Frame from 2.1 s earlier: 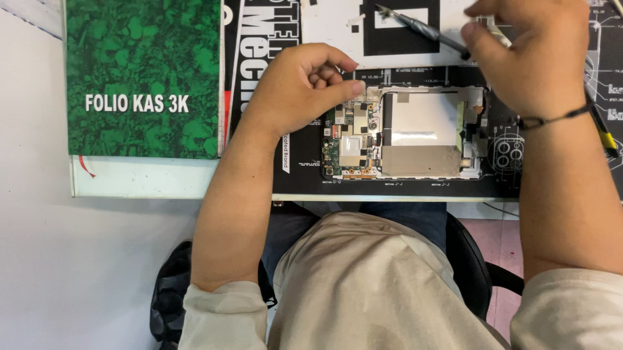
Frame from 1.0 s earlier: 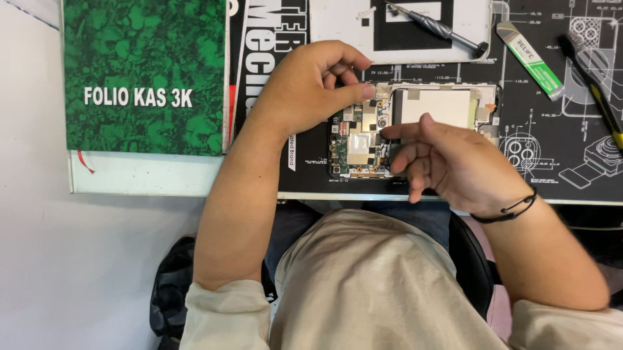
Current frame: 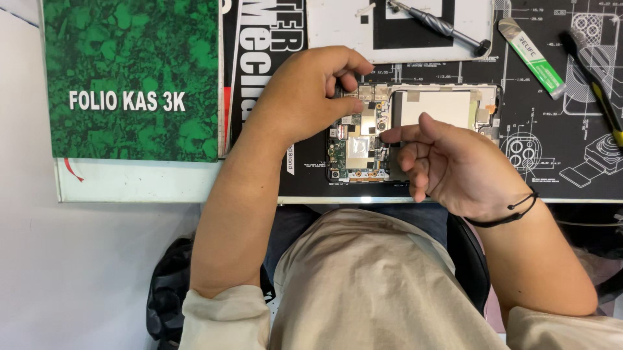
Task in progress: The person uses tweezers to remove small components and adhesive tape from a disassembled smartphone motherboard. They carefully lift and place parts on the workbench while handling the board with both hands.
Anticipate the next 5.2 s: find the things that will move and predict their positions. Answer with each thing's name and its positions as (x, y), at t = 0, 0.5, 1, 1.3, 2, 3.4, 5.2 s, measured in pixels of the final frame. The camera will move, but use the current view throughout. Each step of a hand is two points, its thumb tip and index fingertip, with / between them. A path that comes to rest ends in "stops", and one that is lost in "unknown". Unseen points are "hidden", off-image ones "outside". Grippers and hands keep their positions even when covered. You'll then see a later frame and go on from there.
left hand: (360, 111)/(368, 73) (368, 134)/(379, 86) (369, 135)/(378, 87) (367, 134)/(373, 87) (366, 138)/(372, 91) (369, 139)/(377, 95) unknown
right hand: (431, 117)/(391, 140) (425, 118)/(391, 141) (428, 129)/(394, 142) (407, 171)/(406, 154) (388, 183)/(390, 157) (397, 167)/(396, 151) unknown

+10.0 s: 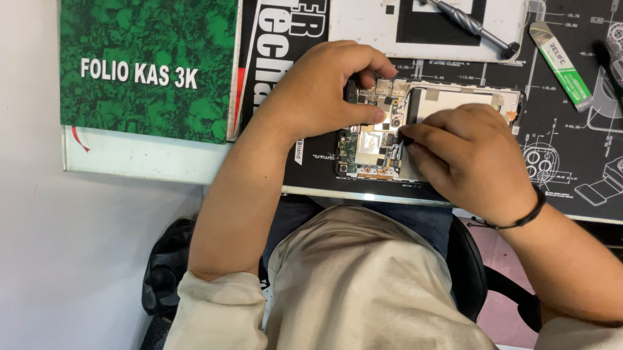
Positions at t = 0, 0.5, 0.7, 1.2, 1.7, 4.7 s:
right hand: (415, 154)/(410, 136) (410, 143)/(409, 129) (409, 144)/(407, 128) (405, 140)/(402, 127) (406, 142)/(405, 134) (599, 121)/(611, 118)

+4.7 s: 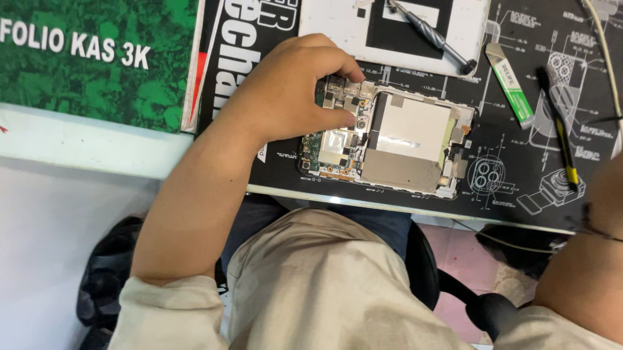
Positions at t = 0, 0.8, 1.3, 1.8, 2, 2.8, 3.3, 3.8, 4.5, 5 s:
curved metal tweezers: hidden (376, 121) (375, 129) (377, 127) (379, 126) (378, 129) (378, 127) (380, 132) (381, 142) (380, 142)
right hand: (551, 133)/(562, 131) (391, 129)/(382, 117) (384, 135)/(381, 122) (380, 136)/(382, 121) (375, 136)/(380, 120) (376, 136)/(385, 124) (377, 135)/(382, 120) (373, 140)/(379, 124) (365, 162)/(360, 141) (364, 158)/(363, 140)

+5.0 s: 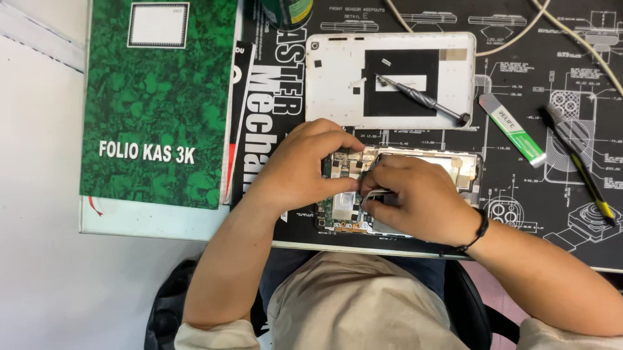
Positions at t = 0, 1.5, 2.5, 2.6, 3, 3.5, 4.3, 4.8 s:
curved metal tweezers: (382, 192) (394, 192) (388, 227) (386, 226) (392, 210) (385, 211) (386, 212) (390, 213)
right hand: (368, 209)/(366, 192) (384, 205)/(379, 189) (379, 232)/(368, 207) (387, 234)/(373, 208) (404, 221)/(399, 207) (394, 220)/(394, 209) (394, 219)/(396, 211) (397, 222)/(400, 211)

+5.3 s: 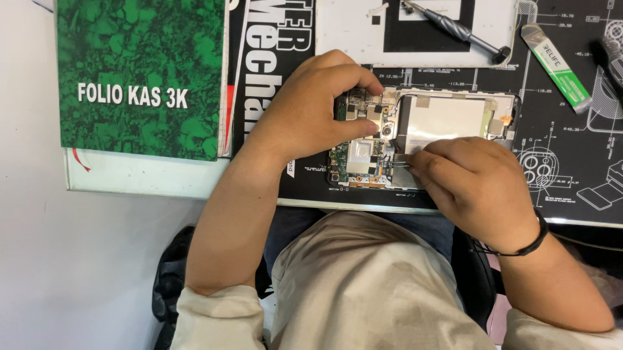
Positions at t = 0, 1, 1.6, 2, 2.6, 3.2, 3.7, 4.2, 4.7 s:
curved metal tweezers: (406, 162) (413, 154) (410, 148) (419, 139) (416, 133) (416, 134) (418, 144) (408, 148) (412, 142)
right hand: (414, 173)/(416, 162) (415, 161)/(415, 152) (407, 156)/(410, 143) (403, 154)/(402, 141) (401, 154)/(396, 139) (412, 150)/(407, 138) (410, 156)/(416, 144) (406, 155)/(415, 145) (406, 150)/(411, 139)

